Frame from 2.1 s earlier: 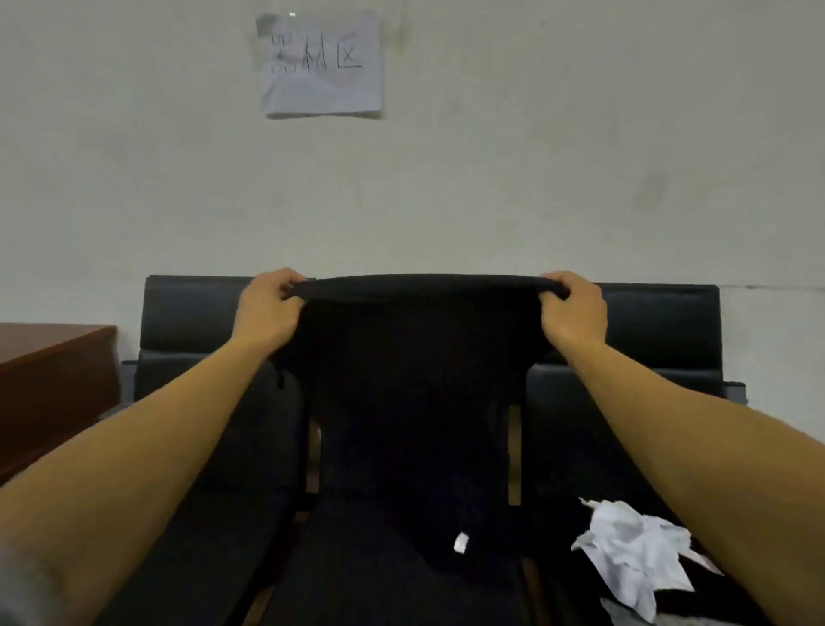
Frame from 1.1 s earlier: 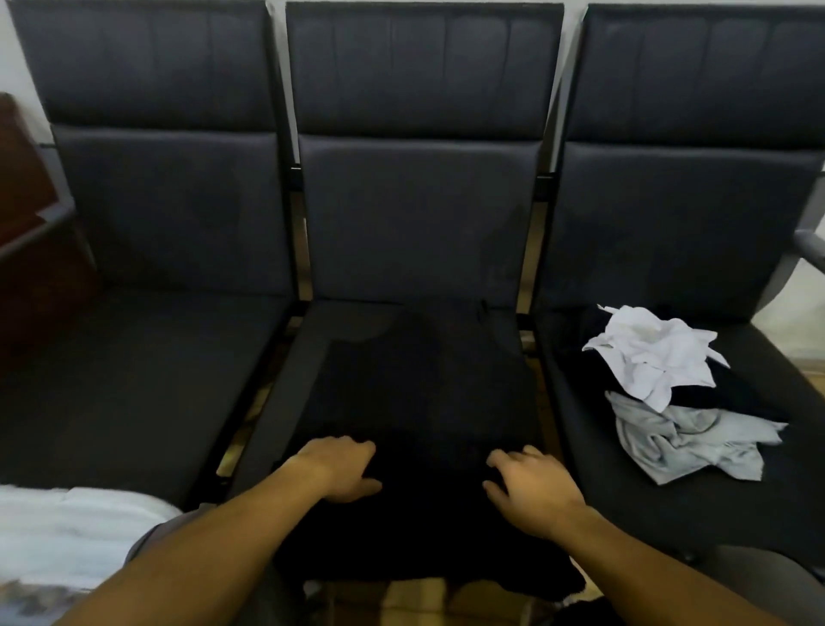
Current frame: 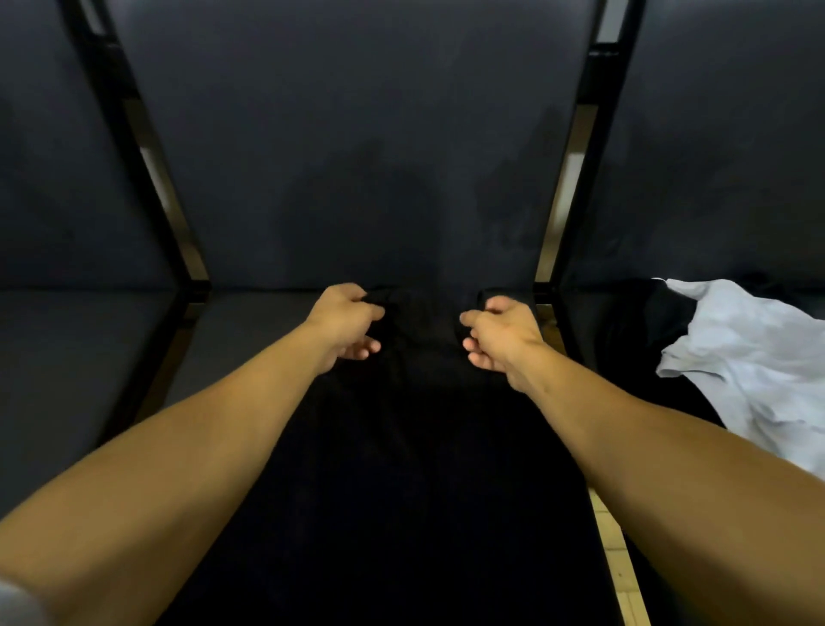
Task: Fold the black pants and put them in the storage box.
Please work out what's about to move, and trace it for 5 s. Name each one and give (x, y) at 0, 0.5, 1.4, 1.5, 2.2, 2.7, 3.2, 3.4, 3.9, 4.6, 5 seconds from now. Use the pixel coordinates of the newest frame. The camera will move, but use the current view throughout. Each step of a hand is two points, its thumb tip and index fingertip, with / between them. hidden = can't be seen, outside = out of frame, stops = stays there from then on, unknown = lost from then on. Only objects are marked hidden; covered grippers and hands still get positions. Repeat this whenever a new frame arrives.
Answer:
black garment with white tag: (406, 471) (390, 608) (384, 581) (384, 590) (392, 617) outside (374, 616) (381, 577) (365, 580) (437, 616) (382, 600)
left hand: (380, 311)/(372, 299) (290, 572)/(309, 474) (293, 476)/(302, 486) (311, 493)/(292, 514) (247, 514)/(250, 464) outside/(241, 572) (272, 421)/(282, 390) (321, 406)/(306, 359) (243, 395)/(207, 379) (356, 516)/(382, 448) (289, 526)/(265, 461)
right hand: (462, 312)/(475, 304) (529, 535)/(505, 480) (481, 463)/(463, 485) (494, 485)/(473, 498) (502, 455)/(521, 409) (492, 567)/(492, 517) (492, 486)/(474, 456) (473, 403)/(468, 364) (454, 434)/(462, 370) outside outside

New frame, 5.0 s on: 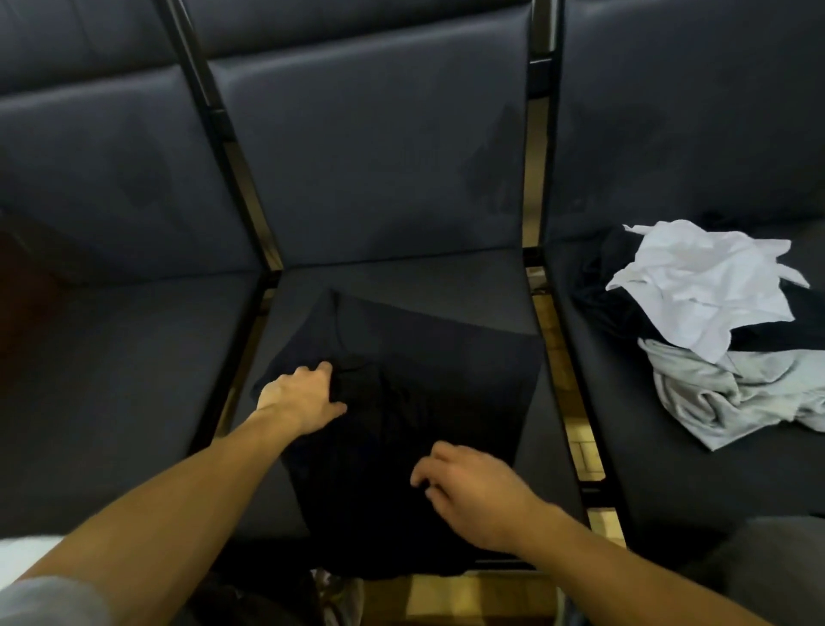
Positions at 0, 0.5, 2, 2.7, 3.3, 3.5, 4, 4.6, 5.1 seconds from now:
black garment with white tag: (400, 419) (395, 417) (388, 367) (390, 331) (396, 405) (396, 405) (392, 432) (309, 434) (287, 425)
left hand: (345, 403)/(328, 368) (350, 411)/(335, 390) (289, 325)/(292, 328) (315, 305)/(287, 281) (366, 394)/(338, 350) (375, 423)/(346, 373) (451, 488)/(406, 413) (442, 491)/(390, 430) (399, 459)/(388, 445)
right hand: (425, 488)/(411, 477) (451, 433)/(456, 421) (500, 324)/(512, 327) (507, 294)/(522, 279) (483, 409)/(485, 360) (490, 449)/(495, 392) (503, 440)/(524, 394) (425, 365)/(414, 358) (378, 411)/(355, 407)

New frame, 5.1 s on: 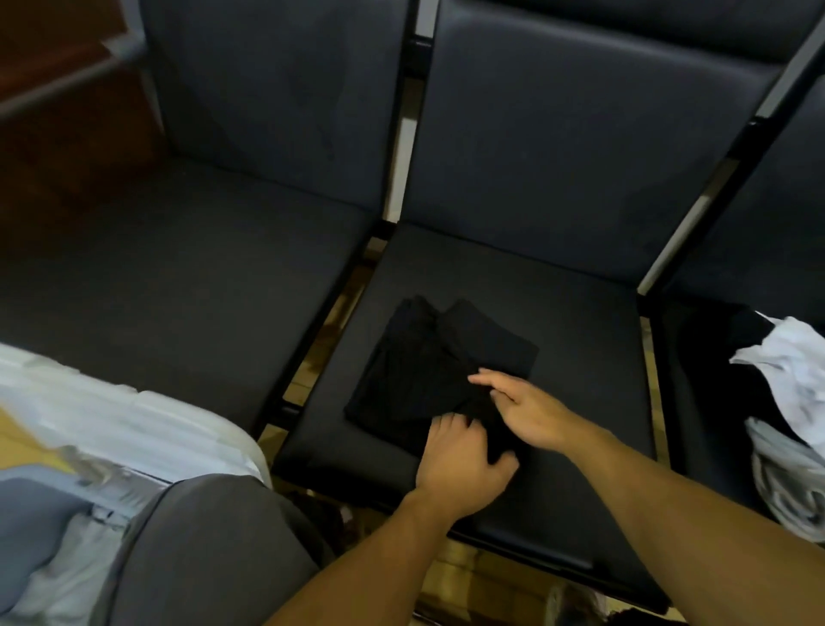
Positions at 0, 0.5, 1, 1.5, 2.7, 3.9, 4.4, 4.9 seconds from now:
black garment with white tag: (438, 377) (531, 419) (519, 419) (508, 396) (496, 375) (549, 405) (600, 393) outside
left hand: (509, 445)/(486, 427) (496, 412)/(498, 408) (449, 370)/(446, 371) (417, 353)/(422, 356) (490, 381)/(468, 343) (463, 406)/(478, 358) (336, 367)/(341, 200) outside
right hand: (492, 392)/(464, 380) (538, 445)/(533, 416) (543, 403)/(552, 383) (523, 352)/(533, 330) (507, 380)/(492, 347) (585, 399)/(570, 351) (651, 380)/(656, 191) (157, 484)/(25, 319)

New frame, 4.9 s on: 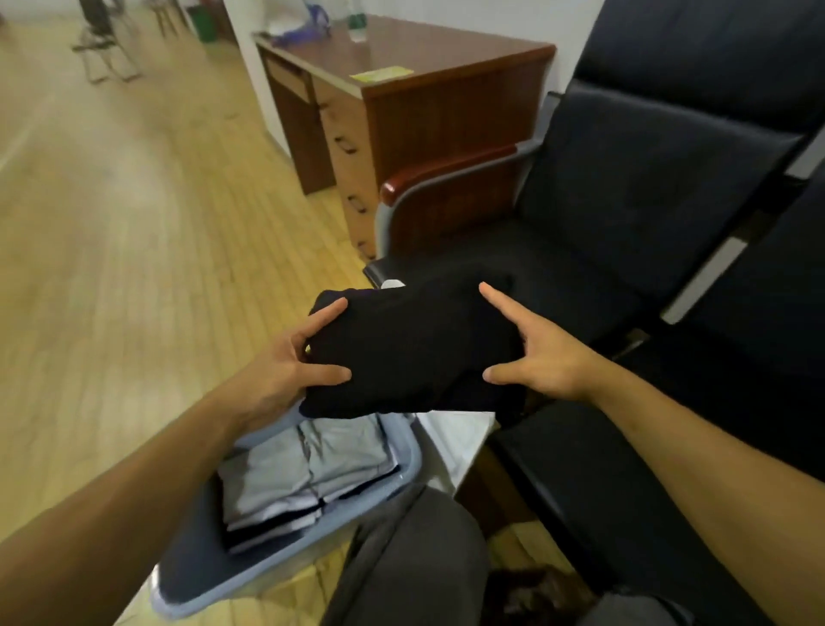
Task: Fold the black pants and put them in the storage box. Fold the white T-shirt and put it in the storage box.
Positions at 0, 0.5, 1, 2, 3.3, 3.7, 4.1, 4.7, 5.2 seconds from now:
black garment with white tag: (412, 346) (322, 404) (338, 451) (337, 464) hidden hidden hidden hidden hidden
left hand: (350, 380)/(351, 305) (296, 429)/(288, 385) (310, 475)/(303, 439) (467, 324)/(478, 336) outside outside outside unknown
right hand: (482, 379)/(477, 283) (363, 407)/(346, 360) (364, 451)/(366, 420) (478, 328)/(478, 329) outside unknown

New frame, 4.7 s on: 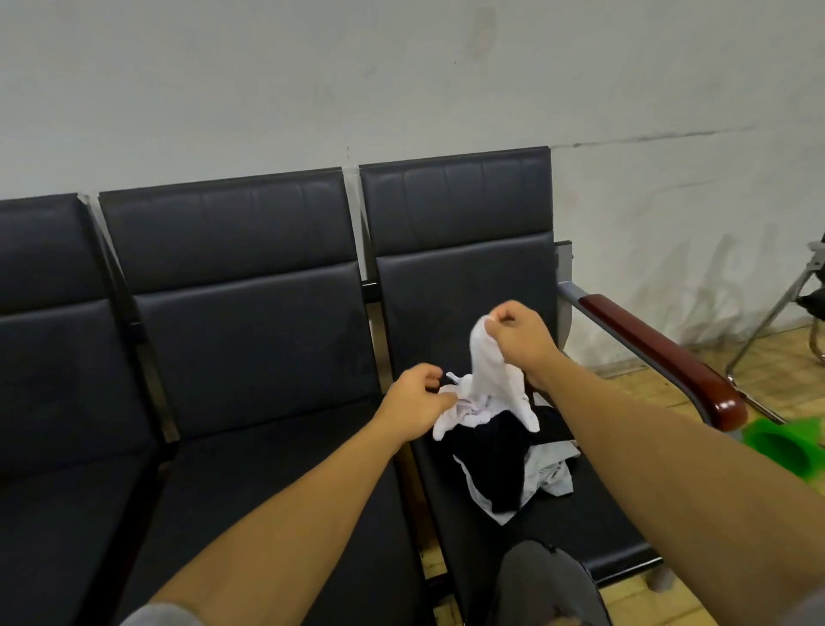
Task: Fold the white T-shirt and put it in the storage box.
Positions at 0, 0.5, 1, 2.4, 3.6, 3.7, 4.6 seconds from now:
white sleeveless T-shirt: (487, 385) (372, 411) (169, 469) (246, 517) (218, 365) (212, 384) (315, 576)
left hand: (455, 395)/(442, 371) (343, 322)/(350, 324) (218, 326)/(210, 331) (91, 432)/(91, 432) (23, 275)/(47, 264) (32, 319)/(56, 309) (250, 537)/(232, 523)
right hand: (490, 325)/(489, 326) (381, 244)/(377, 251) (243, 315)/(257, 334) (342, 373)/(346, 377) (354, 260)/(347, 259) (357, 291)/(353, 302) (357, 509)/(359, 488)

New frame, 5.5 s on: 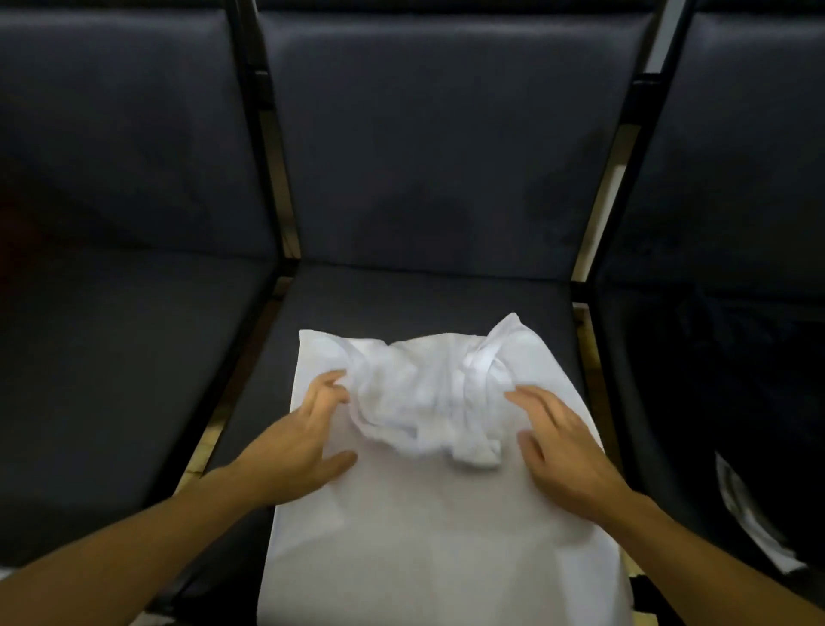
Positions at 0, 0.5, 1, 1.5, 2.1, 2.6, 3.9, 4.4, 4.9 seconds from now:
white sleeveless T-shirt: (438, 484) (436, 445) (445, 450) (443, 452) (439, 452) (451, 454) (426, 457) (435, 423) (438, 404)
left hand: (358, 454)/(352, 395) (358, 375)/(360, 339) (382, 393)/(392, 399) (381, 463)/(383, 469) (361, 490)/(338, 478) (338, 444)/(323, 461) (276, 547)/(258, 510) (332, 397)/(311, 385) (333, 319)/(319, 315)
right hand: (527, 435)/(510, 398) (512, 360)/(503, 348) (488, 377)/(485, 371) (502, 455)/(504, 474) (536, 509)/(535, 494) (498, 542)/(476, 486) (488, 451)/(483, 443) (566, 376)/(561, 384) (593, 365)/(594, 369)

